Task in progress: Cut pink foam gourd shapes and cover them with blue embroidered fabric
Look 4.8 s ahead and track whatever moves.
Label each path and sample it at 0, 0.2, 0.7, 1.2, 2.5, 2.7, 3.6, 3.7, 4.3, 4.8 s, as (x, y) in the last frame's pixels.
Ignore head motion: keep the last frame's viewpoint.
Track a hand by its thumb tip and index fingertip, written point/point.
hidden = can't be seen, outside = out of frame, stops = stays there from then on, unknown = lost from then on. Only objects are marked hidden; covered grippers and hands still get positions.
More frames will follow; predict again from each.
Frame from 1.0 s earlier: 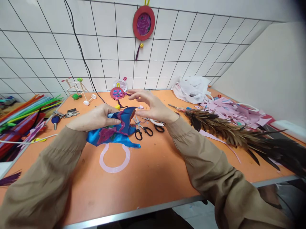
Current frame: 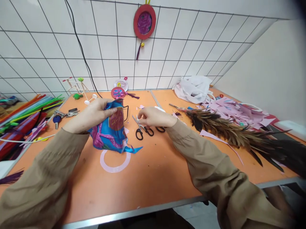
blue floral fabric: (110, 129) (106, 128) (109, 134) (114, 129) (150, 174) (150, 173) (150, 173) (149, 174) (148, 182) (148, 178)
solid pink foam gourd shape: (101, 138) (101, 138) hidden hidden (121, 133) (121, 133) (112, 133) stops
left hand: (121, 111)/(119, 114) (118, 105)/(115, 109) (123, 124)/(117, 123) (119, 124)/(116, 121) (115, 136)/(117, 135) (115, 135)/(119, 132) (103, 128)/(105, 125) (104, 129)/(106, 125) (100, 130)/(102, 128) (95, 135)/(97, 133)
right hand: (138, 123)/(141, 123) (138, 128)/(138, 126) (132, 128)/(133, 127) (143, 144)/(142, 142) (155, 164)/(161, 159) (155, 160)/(158, 157) (151, 143)/(155, 143) (146, 145)/(147, 147) (142, 148)/(141, 149) (145, 147)/(143, 148)

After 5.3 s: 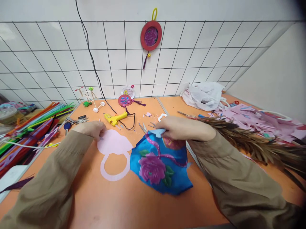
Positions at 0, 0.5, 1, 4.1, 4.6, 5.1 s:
blue floral fabric: (160, 163) (174, 145) (194, 119) stops
solid pink foam gourd shape: (114, 142) (117, 115) (138, 128) (114, 144) stops
left hand: (97, 138)/(100, 136) (99, 114)/(100, 115) (123, 122)/(121, 124) (98, 106)/(99, 105) (99, 106)/(93, 108) (98, 98)/(96, 105)

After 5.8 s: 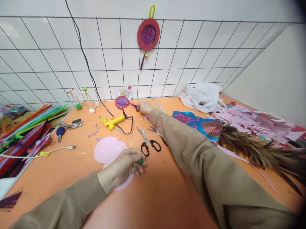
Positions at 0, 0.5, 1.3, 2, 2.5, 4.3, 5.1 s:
small green bell: (140, 162) (149, 176) hidden hidden hidden hidden (140, 160)
dark purple tassel with loop: hidden hidden hidden hidden hidden (178, 118) (151, 149)
purple tassel with pink bead: (136, 107) (136, 111) (145, 120) stops
left hand: (142, 156)/(144, 159) (156, 173)/(152, 174) (173, 192)/(163, 183) (172, 193)/(166, 189) (172, 199)/(165, 192) (171, 195)/(165, 187) (143, 161)/(141, 156)
right hand: (135, 111)/(135, 108) (133, 113)/(133, 110) (164, 112)/(158, 110) (171, 122)/(166, 123) (161, 123)/(159, 119) (173, 120)/(174, 119) (151, 149)/(151, 149)

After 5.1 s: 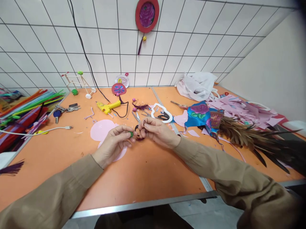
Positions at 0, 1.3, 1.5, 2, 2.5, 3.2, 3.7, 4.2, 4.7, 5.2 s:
small green bell: (131, 134) hidden hidden hidden hidden (133, 138) (135, 139) (134, 139) (135, 140) hidden
dark purple tassel with loop: (142, 125) (142, 142) (140, 141) (143, 141) (144, 141) (147, 140) (146, 139) (147, 138) (147, 139) (146, 141)
left hand: (134, 135)/(133, 132) (138, 140)/(132, 146) (134, 136)/(128, 145) (134, 139)/(128, 147) (134, 140)/(126, 149) (139, 140)/(137, 134) (140, 144)/(136, 134) (139, 141)/(133, 136) (140, 143)/(136, 138) (141, 143)/(136, 143)
right hand: (142, 125)/(142, 126) (135, 142)/(140, 147) (135, 141)/(140, 146) (136, 141)/(136, 142) (137, 141)/(138, 146) (139, 139)/(141, 143) (139, 137)/(141, 141) (140, 137)/(139, 140) (138, 138)/(139, 142) (137, 140)/(138, 144)

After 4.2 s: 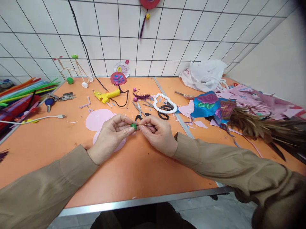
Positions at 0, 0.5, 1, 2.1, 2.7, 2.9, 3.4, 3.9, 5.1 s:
solid pink foam gourd shape: (100, 120) (100, 120) (100, 120) (100, 120) (110, 122) (110, 125) (110, 121) (108, 125) (102, 104)
small green bell: (134, 127) (135, 129) hidden (144, 134) (144, 137) (144, 136) (148, 132) hidden (135, 149)
dark purple tassel with loop: (149, 127) (149, 128) (148, 130) (139, 136) (139, 139) (139, 139) (141, 138) (142, 139) (138, 144)
left hand: (140, 129)/(133, 124) (141, 131)/(136, 126) (142, 130)/(136, 131) (113, 109)/(114, 116) (107, 122)/(105, 115) (106, 124)/(103, 112) (103, 111)/(94, 111) (106, 111)/(99, 113) (120, 116)/(119, 110)
right hand: (140, 126)/(140, 129) (139, 127)/(139, 131) (137, 129)/(138, 133) (137, 122)/(140, 126) (136, 126)/(140, 127) (136, 126)/(140, 127) (138, 121)/(141, 124) (131, 131)/(140, 136) (130, 137)/(129, 140)

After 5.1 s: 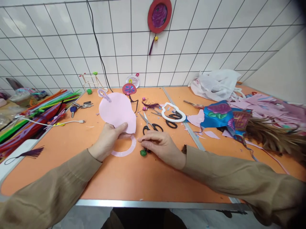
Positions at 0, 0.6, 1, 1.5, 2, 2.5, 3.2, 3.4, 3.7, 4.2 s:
solid pink foam gourd shape: (118, 112) (124, 114) (124, 119) (125, 119) (138, 118) (131, 122) (128, 121) (127, 119) (128, 122) (130, 123)
small green bell: (143, 153) (142, 150) (139, 154) (143, 144) (146, 135) (144, 145) (144, 141) (144, 141) (141, 142) (141, 146)
dark purple tassel with loop: (147, 149) (147, 149) (146, 149) (144, 148) (149, 146) (153, 152) (142, 150) (141, 150) (138, 149) (138, 158)
left hand: (131, 123)/(130, 117) (137, 129)/(135, 132) (135, 127)/(134, 129) (137, 127)/(136, 127) (138, 129)/(143, 132) (139, 126)/(138, 125) (142, 128)/(141, 128) (140, 127)/(138, 130) (139, 127)/(138, 135) (140, 127)/(141, 137)
right hand: (139, 142)/(138, 145) (138, 139)/(141, 139) (141, 148)/(133, 149) (141, 138)/(139, 142) (145, 128)/(146, 127) (140, 136)/(142, 136) (141, 133)/(141, 129) (142, 134)/(141, 135) (139, 134)/(142, 135) (139, 133)/(136, 138)

